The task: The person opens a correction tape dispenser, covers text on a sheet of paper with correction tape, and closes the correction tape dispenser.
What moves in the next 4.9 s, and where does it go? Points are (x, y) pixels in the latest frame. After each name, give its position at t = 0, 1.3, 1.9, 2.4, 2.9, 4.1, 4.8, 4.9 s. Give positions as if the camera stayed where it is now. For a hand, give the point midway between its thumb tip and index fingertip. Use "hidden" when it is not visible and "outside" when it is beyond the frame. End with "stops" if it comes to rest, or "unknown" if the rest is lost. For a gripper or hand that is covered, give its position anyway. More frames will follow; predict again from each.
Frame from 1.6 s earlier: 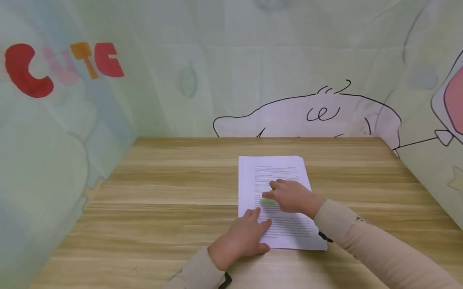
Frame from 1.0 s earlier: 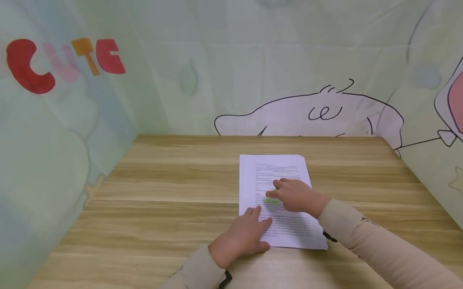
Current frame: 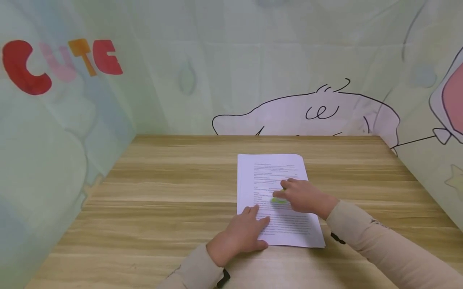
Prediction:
green correction tape dispenser: (279, 201) (297, 192) (304, 197) (303, 200) (302, 200) (312, 201) (299, 200) (296, 198)
left hand: (260, 230) (261, 230) (282, 231) (285, 232) (286, 232) (285, 232) (281, 233) (281, 232)
right hand: (273, 197) (290, 188) (297, 193) (295, 194) (295, 195) (303, 196) (293, 195) (289, 194)

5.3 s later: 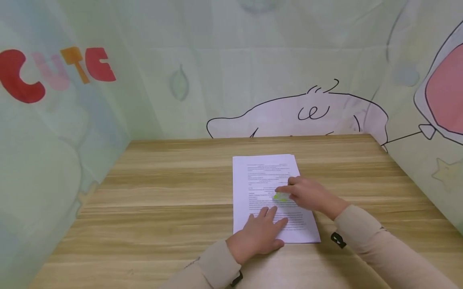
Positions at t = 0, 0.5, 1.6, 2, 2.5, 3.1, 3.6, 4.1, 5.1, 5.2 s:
green correction tape dispenser: (281, 197) (283, 199) (283, 202) (283, 202) (287, 202) (293, 201) (298, 201) (304, 201) (314, 195) (314, 196)
right hand: (274, 193) (275, 194) (278, 197) (278, 197) (281, 197) (287, 197) (290, 197) (296, 196) (305, 192) (304, 191)

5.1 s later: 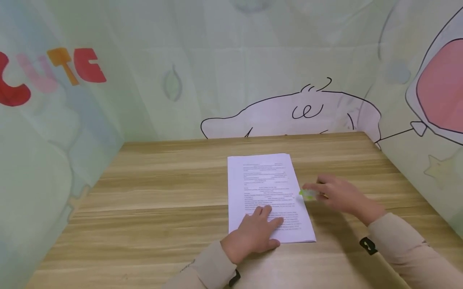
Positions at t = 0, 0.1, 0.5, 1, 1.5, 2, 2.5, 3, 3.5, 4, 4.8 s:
green correction tape dispenser: (309, 194) (309, 195) (300, 191) (283, 205) (270, 207) (254, 207) (251, 207) (251, 207) (252, 206) (254, 206) (263, 206)
left hand: (272, 230) (271, 228) (262, 232) (252, 233) stops
right hand: (300, 191) (299, 190) (292, 187) (275, 200) (263, 203) (247, 202) (243, 202) (244, 203) (245, 202) (249, 203) (256, 203)

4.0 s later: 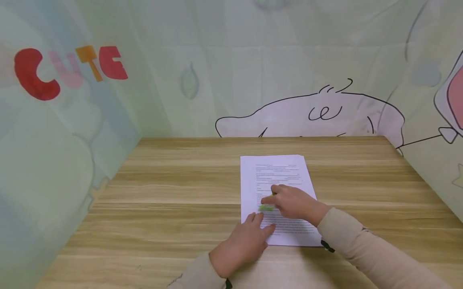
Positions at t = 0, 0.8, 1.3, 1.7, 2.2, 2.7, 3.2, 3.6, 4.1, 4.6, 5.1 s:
green correction tape dispenser: (267, 207) (275, 208) (280, 208) (284, 208) (288, 208) (292, 208) (294, 208) (297, 205) (305, 204) (306, 206) (302, 214)
left hand: (262, 234) (263, 234) (263, 233) (262, 233) (263, 233) (262, 233) (262, 232) (262, 232) (262, 232) (265, 232) (278, 243)
right hand: (261, 203) (268, 204) (274, 204) (277, 204) (281, 203) (285, 203) (287, 203) (290, 200) (298, 201) (298, 201) (295, 209)

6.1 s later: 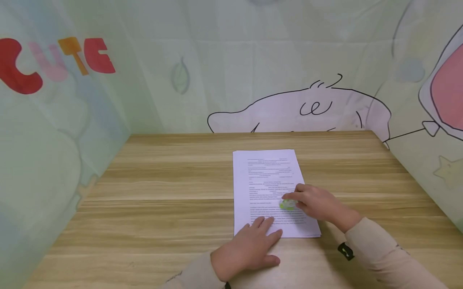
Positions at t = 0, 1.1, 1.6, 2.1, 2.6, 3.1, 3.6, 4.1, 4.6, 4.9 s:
green correction tape dispenser: (288, 205) (289, 205) (293, 206) (300, 205) (305, 205) (309, 205) (311, 200) (298, 206) (287, 210) (286, 211)
right hand: (281, 201) (282, 202) (286, 202) (292, 201) (297, 202) (301, 201) (304, 196) (290, 202) (281, 206) (280, 206)

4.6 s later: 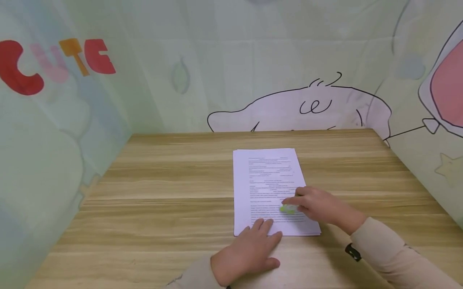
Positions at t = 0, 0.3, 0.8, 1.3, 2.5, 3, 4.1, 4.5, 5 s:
green correction tape dispenser: (288, 209) (287, 209) (287, 210) (287, 210) (291, 209) (296, 209) (310, 205) (307, 206) (293, 213)
right hand: (282, 204) (280, 205) (280, 205) (281, 205) (285, 205) (289, 205) (303, 200) (300, 203) (287, 209)

